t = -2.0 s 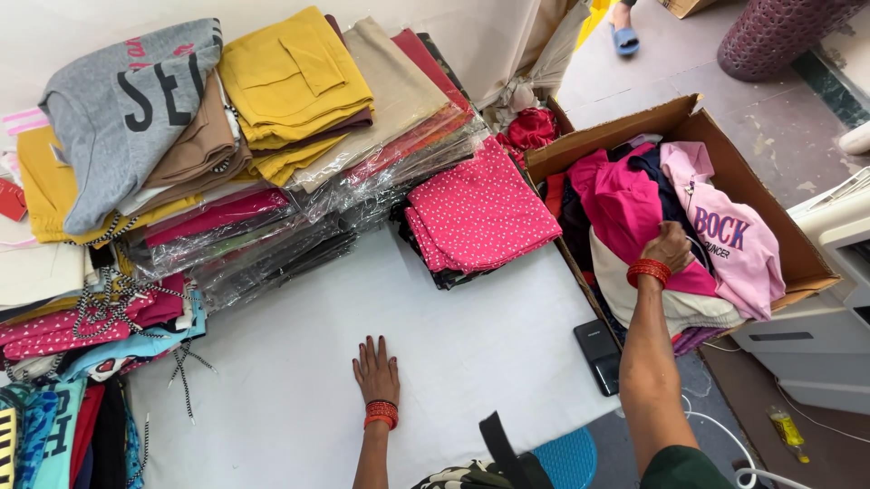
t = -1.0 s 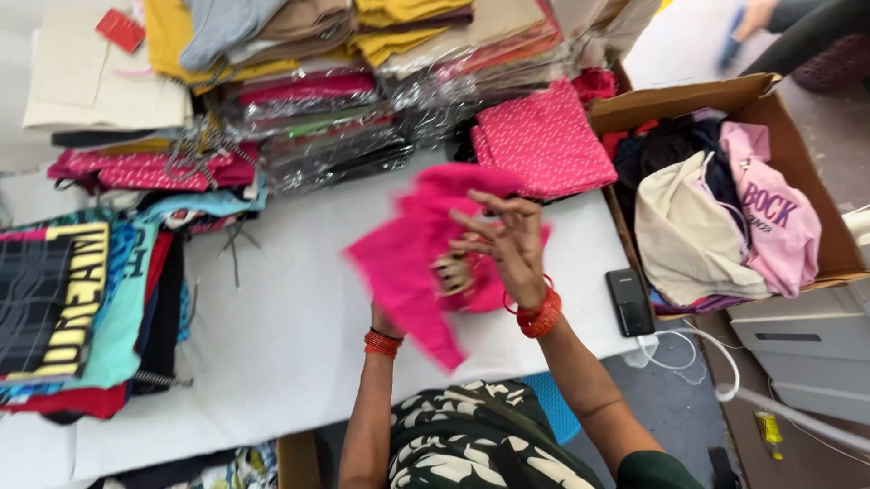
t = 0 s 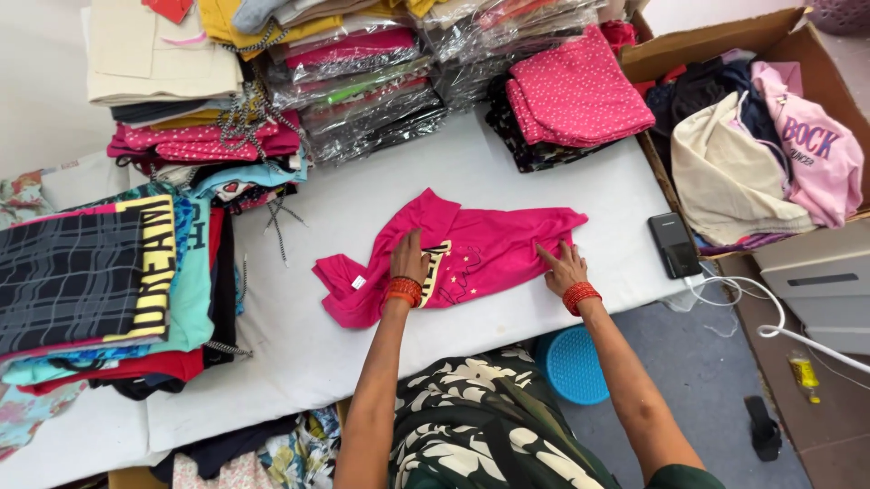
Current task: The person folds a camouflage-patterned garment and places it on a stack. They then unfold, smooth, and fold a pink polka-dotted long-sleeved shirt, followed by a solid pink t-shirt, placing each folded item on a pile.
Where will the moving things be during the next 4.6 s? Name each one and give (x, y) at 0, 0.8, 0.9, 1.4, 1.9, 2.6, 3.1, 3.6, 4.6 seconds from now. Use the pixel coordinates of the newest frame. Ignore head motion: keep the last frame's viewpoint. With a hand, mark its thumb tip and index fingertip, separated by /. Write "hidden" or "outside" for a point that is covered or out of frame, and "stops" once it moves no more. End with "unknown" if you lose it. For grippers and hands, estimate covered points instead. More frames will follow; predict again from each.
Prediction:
solid pink t-shirt with DREAM print: (449, 255) (446, 255) (448, 258) (442, 256) (405, 118) (433, 233) (434, 234) (450, 259) (441, 256)
left hand: (428, 255)/(418, 228) (347, 229)/(352, 230) (333, 228)/(339, 232) (334, 256)/(320, 244) (226, 119)/(193, 134) (359, 352)/(359, 340) (361, 360)/(368, 344) (361, 395)/(369, 384) (355, 213)/(351, 174)
right hand: (551, 274)/(536, 245) (541, 210)/(556, 187) (539, 228)/(550, 187) (566, 205)/(561, 193) (584, 95)/(597, 81) (607, 242)/(596, 245) (575, 269)/(567, 259) (597, 300)/(589, 293) (502, 180)/(497, 167)

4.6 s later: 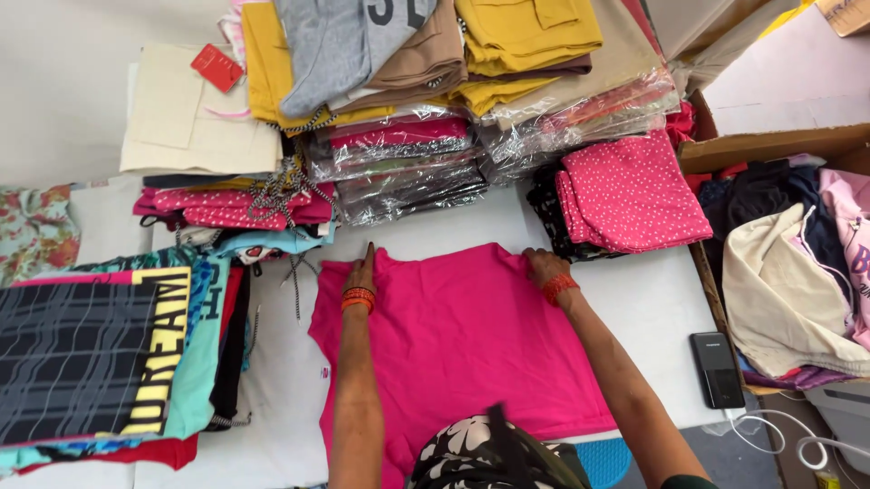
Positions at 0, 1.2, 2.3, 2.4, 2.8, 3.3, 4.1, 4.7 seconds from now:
solid pink t-shirt with DREAM print: (455, 346) (459, 323) (465, 325) (465, 331) (470, 328) (482, 348) stops
left hand: (369, 284)/(370, 242) (415, 327)/(393, 302) (358, 404)/(317, 409) (367, 431)/(325, 441) (344, 456)/(341, 450) (365, 483)/(356, 463) (428, 416)/(407, 385) (434, 392)/(413, 361)
right hand: (531, 273)/(527, 257) (488, 294)/(496, 265) (606, 374)/(638, 372) (603, 375)/(637, 375) (629, 384)/(651, 383) (638, 400)/(667, 384) (549, 390)/(556, 357) (547, 378)/(558, 346)

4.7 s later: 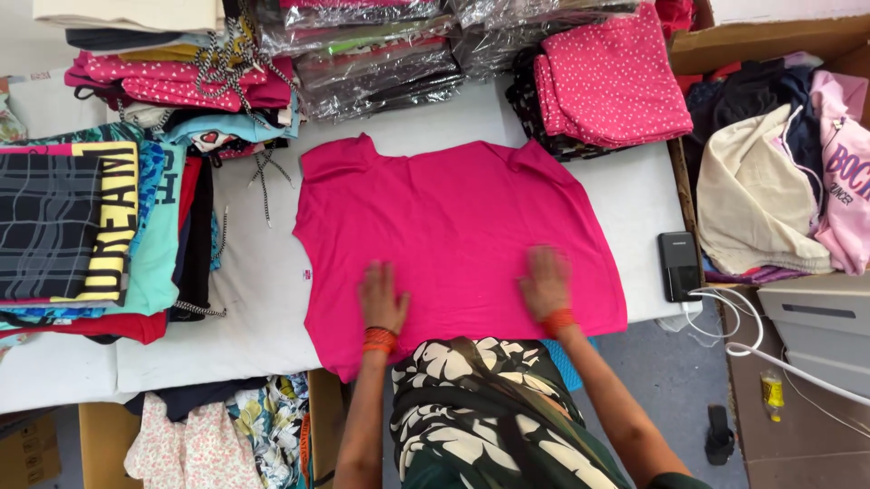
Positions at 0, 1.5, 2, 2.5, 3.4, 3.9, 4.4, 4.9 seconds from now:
solid pink t-shirt with DREAM print: (455, 247) (455, 245) (456, 248) (455, 235) (450, 249) (452, 244) (455, 249) (450, 227)
left hand: (408, 291)/(387, 261) (367, 187)/(348, 165) (362, 187)/(344, 164) (363, 258)/(341, 237) (343, 337)/(321, 318) (355, 365)/(337, 340) (340, 366)/(337, 345) (320, 242)/(307, 220)
right hand: (520, 277)/(532, 246) (483, 163)/(487, 130) (481, 165)/(488, 133) (558, 219)/(575, 190) (600, 296)/(628, 275) (595, 329)/(591, 311) (604, 322)/(597, 311) (588, 240)/(596, 221)

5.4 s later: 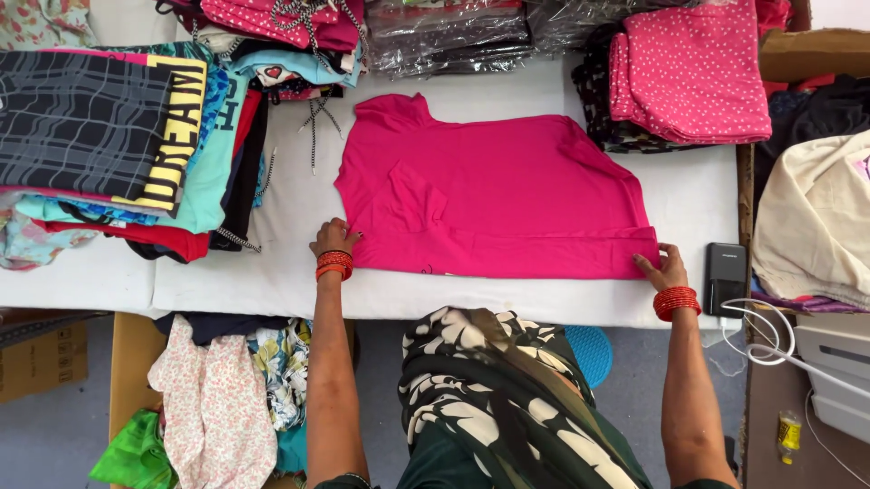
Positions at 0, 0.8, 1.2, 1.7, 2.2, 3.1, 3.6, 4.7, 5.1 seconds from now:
left hand: (360, 234)/(346, 228) (349, 291)/(343, 292) (347, 290)/(338, 286) (377, 248)/(382, 223) (392, 234)/(396, 221) (423, 271)/(405, 242) (394, 267)/(369, 241) (384, 299)/(385, 294) (349, 278)/(342, 276)
right hand: (635, 256)/(656, 244) (650, 261)/(658, 263) (645, 263)/(652, 263) (625, 244)/(630, 226) (617, 242)/(619, 234) (553, 259)/(570, 228) (578, 254)/(603, 226) (392, 230)/(396, 199) (389, 221)/(394, 206)

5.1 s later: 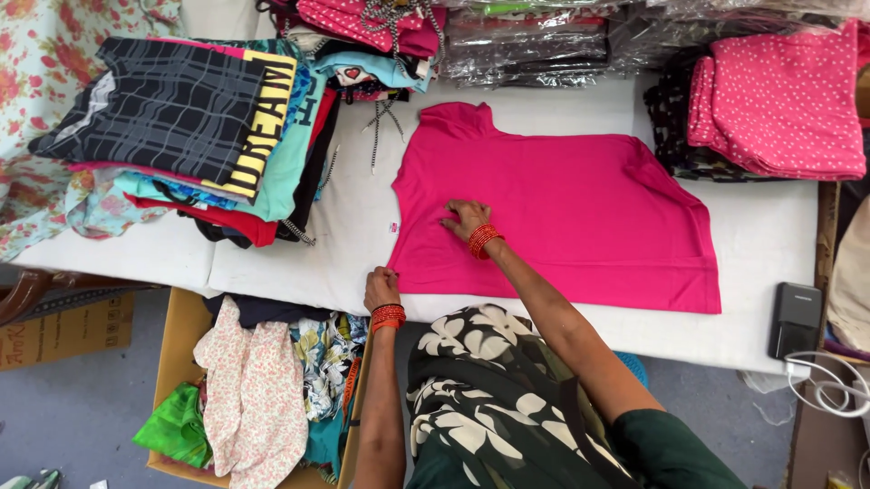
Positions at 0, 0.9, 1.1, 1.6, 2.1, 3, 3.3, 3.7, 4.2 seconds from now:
solid pink t-shirt with DREAM print: (548, 215) (543, 216) (541, 215) (544, 219) (541, 214) (551, 213) (554, 226) (536, 230) (540, 240)
left hand: (394, 275)/(387, 273) (402, 249)/(396, 259) (407, 251)/(394, 247) (446, 267)/(434, 238) (439, 201)/(443, 171) (455, 120)/(467, 112) (439, 146)/(451, 140) (437, 238)/(441, 220) (395, 182)/(381, 178)
right hand: (441, 224)/(446, 210) (460, 267)/(455, 255) (455, 282)/(444, 254) (469, 296)/(456, 265) (641, 194)/(628, 156) (697, 193)/(705, 173) (707, 201)/(718, 190) (686, 236)/(691, 226) (702, 216)/(723, 214)

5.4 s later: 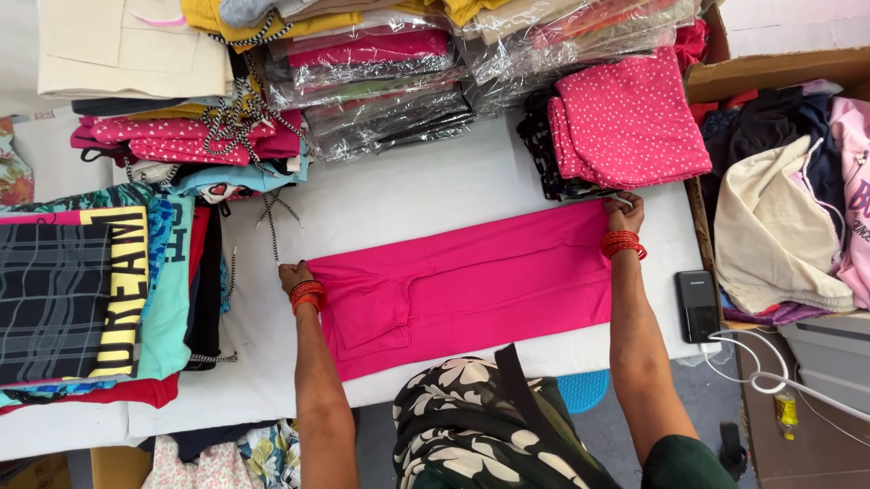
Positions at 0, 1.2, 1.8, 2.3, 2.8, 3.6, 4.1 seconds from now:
solid pink t-shirt with DREAM print: (465, 288) (472, 266) (463, 270) (465, 269) (472, 271) (466, 268) (458, 272)
left hand: (302, 262)/(297, 269) (346, 238)/(324, 221) (329, 311)/(322, 293) (334, 320)/(321, 302) (330, 320)/(318, 290) (332, 294)/(320, 287) (361, 265)/(346, 244)
right hand: (610, 201)/(622, 191) (582, 198)/(609, 177) (422, 288)/(408, 286) (398, 298)/(394, 291) (390, 240)/(395, 233) (397, 260)/(398, 243) (370, 290)/(364, 255)

